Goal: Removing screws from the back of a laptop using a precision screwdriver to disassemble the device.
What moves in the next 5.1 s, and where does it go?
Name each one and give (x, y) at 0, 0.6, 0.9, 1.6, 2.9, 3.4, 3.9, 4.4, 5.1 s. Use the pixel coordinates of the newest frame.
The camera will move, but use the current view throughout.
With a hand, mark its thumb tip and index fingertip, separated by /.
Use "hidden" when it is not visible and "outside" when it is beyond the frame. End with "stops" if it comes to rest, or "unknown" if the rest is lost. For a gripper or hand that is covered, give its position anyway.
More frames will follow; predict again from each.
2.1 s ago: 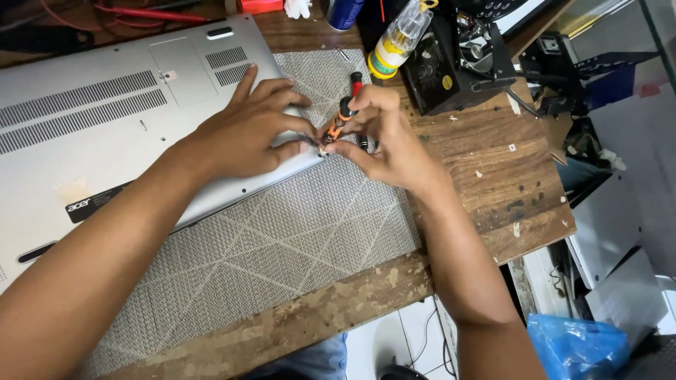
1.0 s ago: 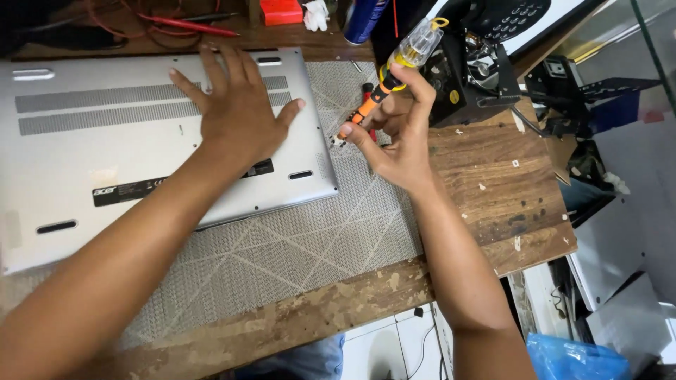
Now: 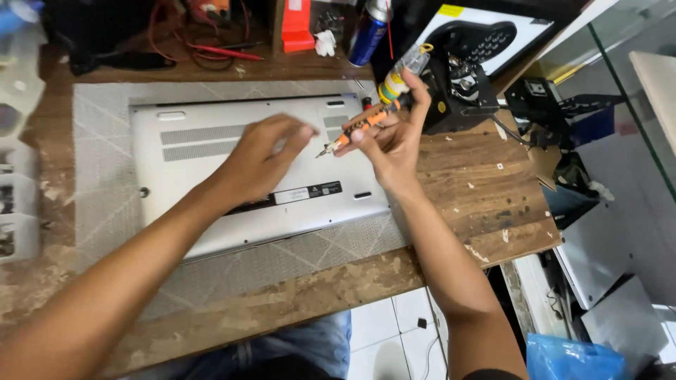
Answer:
silver Acer laptop: (256, 171) (256, 171) (256, 171) (256, 171) (256, 171) (249, 168) (240, 163) (228, 162) (228, 162)
orange and black precision screwdriver: (363, 126) (228, 138) (210, 152) (235, 146) (215, 143) (157, 197) (115, 217) (100, 230) (102, 232)
left hand: (308, 129)/(318, 137) (157, 195)/(130, 167) (157, 190)/(146, 181) (159, 166)/(151, 164) (127, 245)/(131, 135) (134, 283)/(145, 150) (116, 254)/(136, 155) (122, 250)/(137, 155) (123, 249)/(137, 152)
right hand: (352, 129)/(403, 75) (213, 158)/(272, 65) (196, 172)/(246, 89) (225, 155)/(275, 103) (205, 152)/(258, 107) (151, 217)/(169, 160) (121, 239)/(113, 196) (120, 242)/(89, 216) (116, 244)/(106, 227)

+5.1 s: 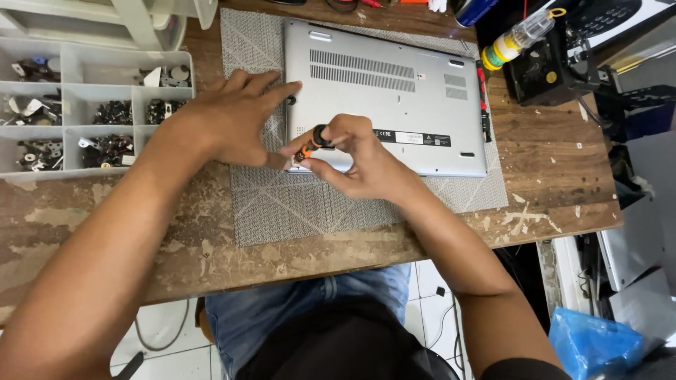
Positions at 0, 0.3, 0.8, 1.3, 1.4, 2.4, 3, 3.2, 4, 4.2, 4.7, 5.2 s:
orange and black precision screwdriver: (308, 148) (307, 147) (313, 147) (307, 145) (309, 148) (304, 149) (375, 100) (390, 97) (391, 96) (388, 95) (384, 98) (403, 87)
left hand: (288, 172)/(300, 83) (287, 172)/(300, 82) (290, 171)/(299, 82) (280, 178)/(301, 84) (281, 178)/(299, 81) (279, 180)/(299, 82) (326, 138)/(339, 98) (344, 144)/(350, 105) (344, 132)/(343, 115) (342, 123)/(343, 112) (329, 113)/(333, 106) (336, 113)/(331, 101)
right hand: (307, 162)/(325, 142) (310, 158)/(326, 134) (294, 165)/(333, 136) (305, 156)/(321, 131) (300, 161)/(330, 138) (296, 159)/(313, 135) (357, 112)/(412, 75) (377, 106)/(430, 75) (371, 109)/(430, 56) (372, 106)/(426, 56) (366, 103)/(412, 70) (391, 88)/(438, 65)

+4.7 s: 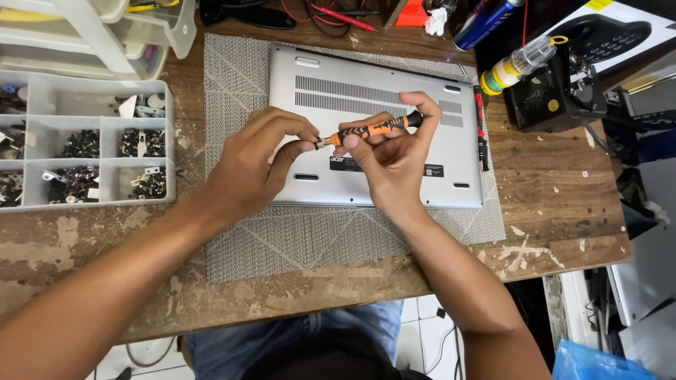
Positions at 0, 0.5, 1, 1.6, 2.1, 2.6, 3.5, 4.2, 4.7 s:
orange and black precision screwdriver: (367, 132) (385, 121) (374, 130) (349, 146) (411, 108) (437, 102) (428, 105) (430, 116) (430, 121)
left hand: (309, 145)/(313, 138) (315, 146)/(310, 134) (311, 144)/(300, 116) (304, 159)/(307, 115) (320, 185)/(323, 134) (321, 208)/(332, 158) (352, 202)/(364, 150) (383, 213)/(390, 141) (384, 213)/(394, 140)
right hand: (347, 137)/(396, 104) (373, 123)/(422, 100) (354, 135)/(403, 111) (332, 157)/(370, 128) (383, 119)/(453, 84) (417, 114)/(463, 77) (406, 121)/(446, 86) (401, 127)/(444, 100) (414, 133)/(450, 109)

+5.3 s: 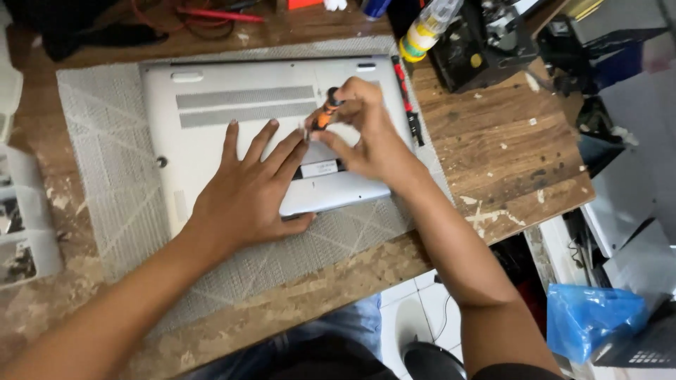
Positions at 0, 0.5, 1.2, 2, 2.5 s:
orange and black precision screwdriver: (323, 117) (325, 113) (336, 105) (374, 76) (418, 87)
right hand: (315, 133)/(337, 96) (308, 133)/(337, 86) (320, 127)/(356, 78) (365, 85)/(413, 21) (429, 103)/(433, 94)

